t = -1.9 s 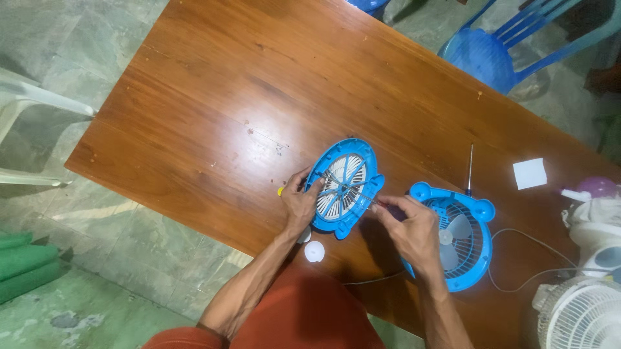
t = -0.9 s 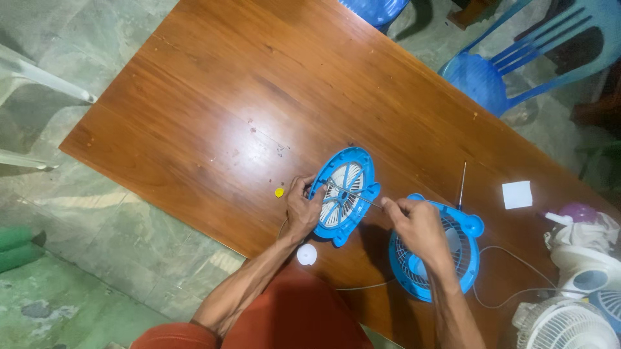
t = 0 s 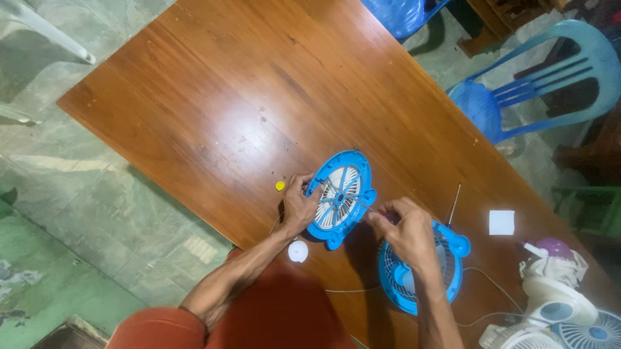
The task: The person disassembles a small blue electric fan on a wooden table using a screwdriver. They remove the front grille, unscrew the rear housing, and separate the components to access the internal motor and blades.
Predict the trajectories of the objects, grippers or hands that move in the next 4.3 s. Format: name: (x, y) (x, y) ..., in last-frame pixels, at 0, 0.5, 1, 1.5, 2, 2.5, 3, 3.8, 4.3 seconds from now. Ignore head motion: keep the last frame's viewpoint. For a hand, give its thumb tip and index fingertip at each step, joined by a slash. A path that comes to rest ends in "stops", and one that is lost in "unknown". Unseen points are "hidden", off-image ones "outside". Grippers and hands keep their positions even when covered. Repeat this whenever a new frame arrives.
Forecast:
long screwdriver with dark handle: (363, 207) (362, 205) (363, 206) (362, 208) (361, 209) (362, 210) (362, 210) (361, 205) (352, 189)
right hand: (375, 212)/(382, 212) (375, 208)/(386, 217) (374, 210)/(390, 222) (374, 215)/(387, 221) (370, 215)/(388, 222) (370, 217)/(389, 223) (369, 221)/(386, 219) (376, 212)/(385, 215) (354, 205)/(352, 211)

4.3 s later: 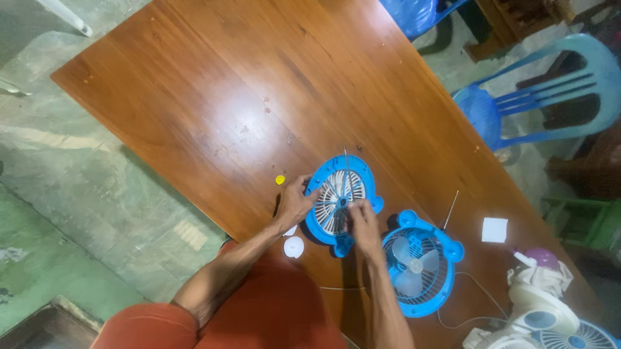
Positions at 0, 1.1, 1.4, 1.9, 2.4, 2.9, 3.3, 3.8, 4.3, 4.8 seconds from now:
long screwdriver with dark handle: (350, 188) (324, 172) (335, 165) (334, 137) (347, 131) (373, 177) (364, 208) (359, 218) stops
left hand: (320, 190)/(313, 178) (318, 202)/(316, 188) (316, 202)/(314, 189) (318, 184)/(315, 174) (325, 175)/(322, 167) (325, 171)/(324, 164) (327, 176)/(326, 167) (319, 183)/(323, 169) stops
right hand: (351, 204)/(349, 209) (324, 190)/(326, 185) (327, 183)/(328, 181) (330, 149)/(332, 151) (344, 141)/(343, 145) (380, 192)/(381, 183) (374, 217)/(376, 213) (373, 228)/(374, 224) (368, 226)/(368, 224) (369, 227)/(368, 226)

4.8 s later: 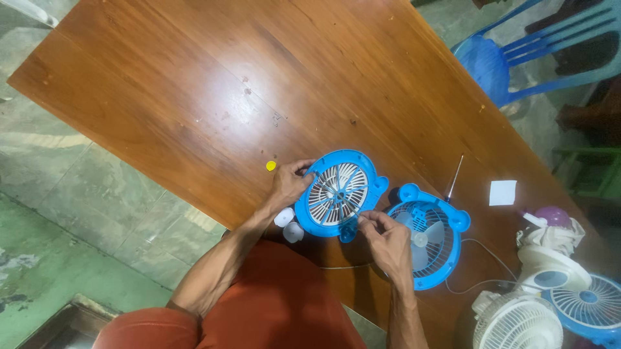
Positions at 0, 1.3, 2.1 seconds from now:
long screwdriver with dark handle: (351, 209) (354, 197) (354, 193)
right hand: (362, 219)/(362, 216) (365, 201)/(378, 214) (363, 199)/(376, 209)

